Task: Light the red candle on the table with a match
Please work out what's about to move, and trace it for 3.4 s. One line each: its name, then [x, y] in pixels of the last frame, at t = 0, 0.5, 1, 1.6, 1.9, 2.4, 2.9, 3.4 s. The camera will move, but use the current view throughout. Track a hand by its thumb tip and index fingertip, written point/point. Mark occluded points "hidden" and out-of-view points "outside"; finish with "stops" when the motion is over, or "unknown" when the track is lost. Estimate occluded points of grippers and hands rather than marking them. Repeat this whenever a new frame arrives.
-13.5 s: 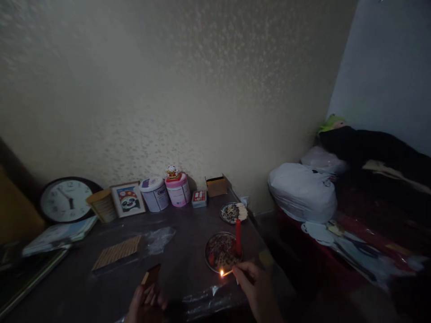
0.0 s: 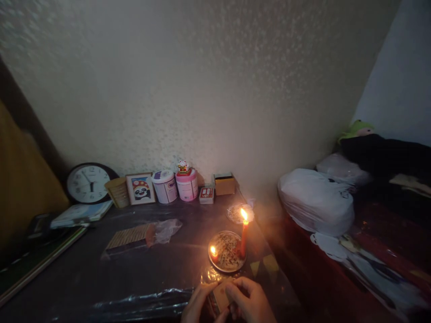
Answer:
small brown matchbox: [219, 300] [224, 292] [224, 287] [221, 289] [221, 289] [222, 289] [223, 293] [223, 297]
right hand: [224, 282]/[229, 295] [230, 274]/[233, 290] [230, 274]/[235, 277] [229, 277]/[230, 276] [230, 278]/[231, 276] [232, 277]/[231, 275] [235, 281]/[232, 282] [226, 302]/[221, 310]

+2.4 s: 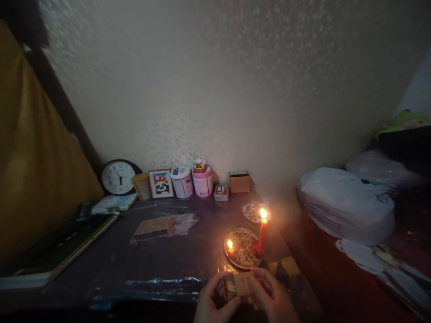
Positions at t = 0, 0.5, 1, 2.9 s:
small brown matchbox: [239, 284] [241, 289] [240, 293] [239, 307]
left hand: [239, 300]/[234, 276] [244, 304]/[239, 282] [246, 307]/[242, 289] outside/[249, 300]
right hand: [250, 275]/[248, 272] [253, 279]/[249, 279] [243, 298]/[238, 304] [254, 275]/[250, 280]

